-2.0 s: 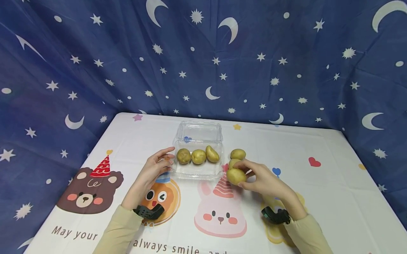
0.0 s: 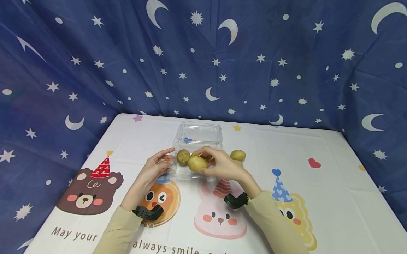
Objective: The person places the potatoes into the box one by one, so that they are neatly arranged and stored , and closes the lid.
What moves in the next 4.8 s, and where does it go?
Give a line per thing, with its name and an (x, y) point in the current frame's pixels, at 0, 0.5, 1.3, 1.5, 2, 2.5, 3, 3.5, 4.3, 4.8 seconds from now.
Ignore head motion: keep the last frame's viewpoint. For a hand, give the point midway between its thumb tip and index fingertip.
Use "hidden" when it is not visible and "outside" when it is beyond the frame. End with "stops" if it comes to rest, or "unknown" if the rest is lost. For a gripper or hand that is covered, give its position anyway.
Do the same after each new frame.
yellow potato: (197, 164) (190, 163) (182, 167) stops
right hand: (197, 164) (189, 163) (182, 166) (183, 166) (186, 167) (189, 170) (194, 172) (206, 169) (225, 160) (231, 160)

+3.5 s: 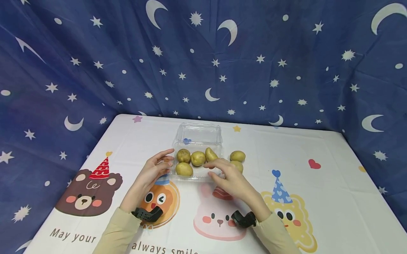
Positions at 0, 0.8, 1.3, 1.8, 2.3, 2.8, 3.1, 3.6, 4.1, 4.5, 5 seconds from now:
right hand: (206, 171) (224, 161) (231, 161) (235, 166) stops

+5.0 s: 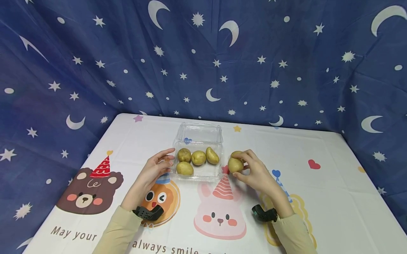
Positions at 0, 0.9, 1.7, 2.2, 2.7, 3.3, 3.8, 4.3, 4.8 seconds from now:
yellow potato: (235, 165) (227, 164) (215, 164) (207, 165) (202, 167) (198, 169) stops
right hand: (232, 166) (223, 165) (213, 165) (205, 166) (199, 168) (197, 168) (197, 168) (201, 166) (209, 165)

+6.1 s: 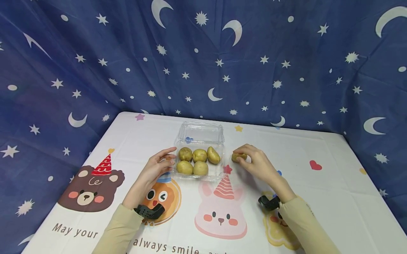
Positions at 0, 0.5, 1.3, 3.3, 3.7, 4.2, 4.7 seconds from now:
yellow potato: (238, 157) (238, 157) (238, 157) (239, 158) (236, 157) (228, 158) (218, 162)
right hand: (235, 156) (239, 150) (234, 154) (234, 157) (231, 157) (224, 158) (215, 162)

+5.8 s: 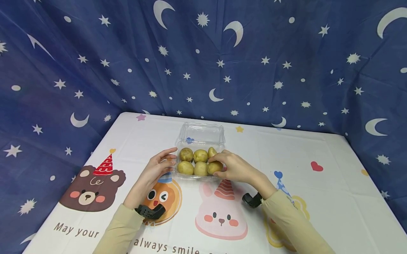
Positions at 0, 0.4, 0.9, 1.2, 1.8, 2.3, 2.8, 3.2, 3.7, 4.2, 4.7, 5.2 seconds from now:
clear plastic box's hinged lid: (202, 133) (202, 133) (202, 133) (202, 133) (202, 133) (202, 133) (202, 133) (202, 134) (203, 132) (203, 127) stops
left hand: (175, 155) (174, 155) (175, 155) (175, 155) (171, 150) (173, 139) (177, 135) (179, 135) (180, 133) (179, 128) stops
right hand: (211, 169) (211, 169) (212, 169) (212, 168) (216, 159) (223, 143) (228, 137) (227, 137) (225, 137) (226, 132) stops

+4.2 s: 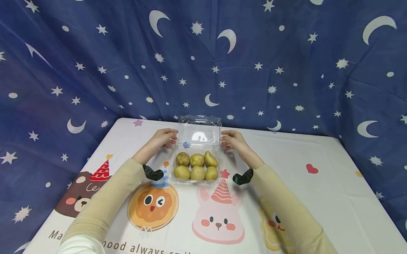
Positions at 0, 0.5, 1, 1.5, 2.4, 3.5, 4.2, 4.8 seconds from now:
clear plastic box's hinged lid: (199, 131) (199, 127) (199, 129) (199, 136) (197, 150) (197, 162) stops
left hand: (176, 132) (175, 131) (173, 130) (172, 135) (166, 146) (167, 165) (169, 172) (169, 173)
right hand: (222, 135) (223, 133) (223, 134) (225, 136) (226, 148) (223, 169) (222, 180) (219, 181)

